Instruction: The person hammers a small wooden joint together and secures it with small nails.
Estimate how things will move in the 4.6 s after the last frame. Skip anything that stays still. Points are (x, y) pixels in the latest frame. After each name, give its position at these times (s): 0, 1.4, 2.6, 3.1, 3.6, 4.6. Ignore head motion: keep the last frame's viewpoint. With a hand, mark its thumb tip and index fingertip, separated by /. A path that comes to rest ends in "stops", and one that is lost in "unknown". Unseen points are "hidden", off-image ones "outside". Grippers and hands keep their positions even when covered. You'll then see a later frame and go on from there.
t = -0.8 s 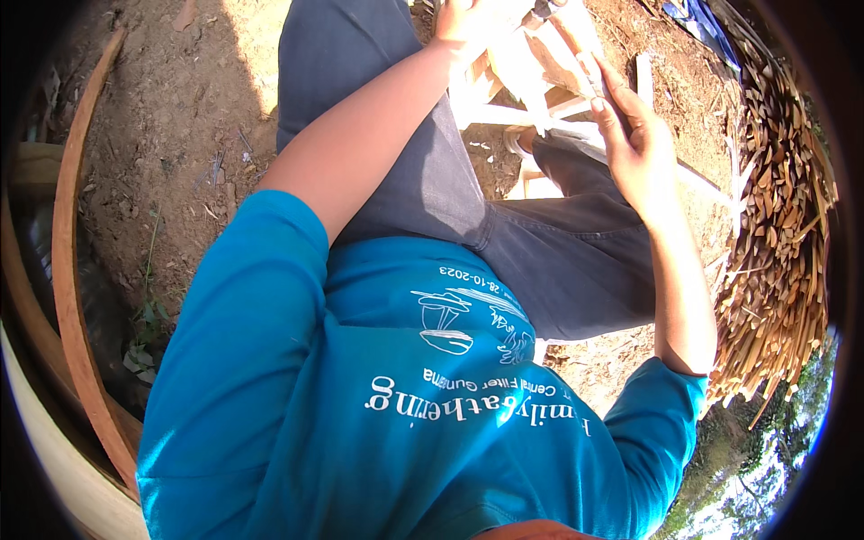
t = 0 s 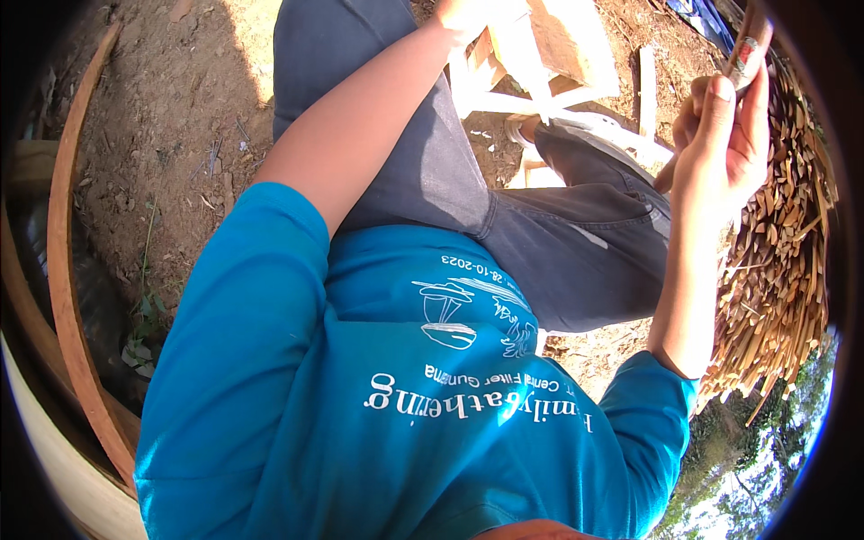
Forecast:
wooden-handled hammer: (743, 65) (655, 66) (697, 77) (588, 78) (672, 83) (633, 55)
right hand: (700, 75)/(713, 41) (646, 94)/(663, 59) (664, 102)/(673, 65) (599, 117)/(604, 88) (604, 103)/(614, 72) (625, 77)/(639, 42)

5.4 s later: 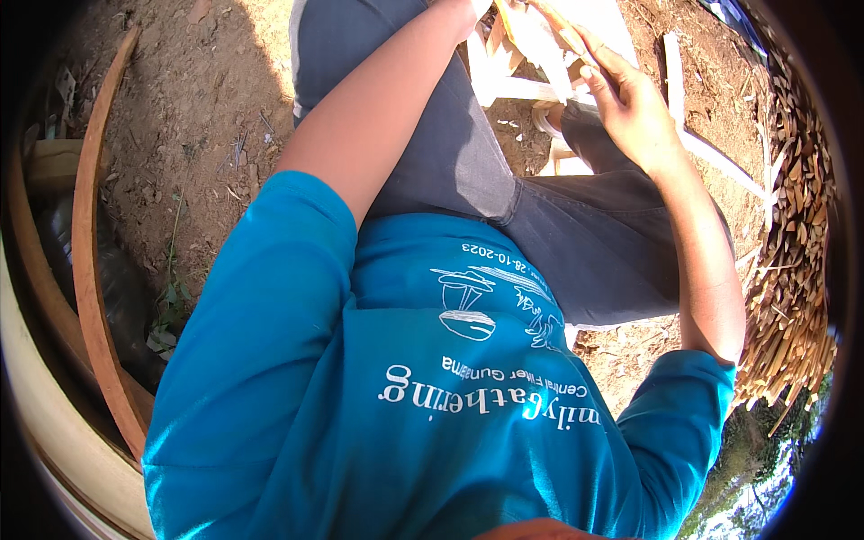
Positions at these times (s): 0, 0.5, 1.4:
wooden-handled hammer: (575, 43) (758, 104) (751, 201)
left hand: outside outside (254, 187)/(253, 175)
right hand: (595, 65)/(593, 27) (750, 125)/(756, 93) (774, 159)/(758, 159)

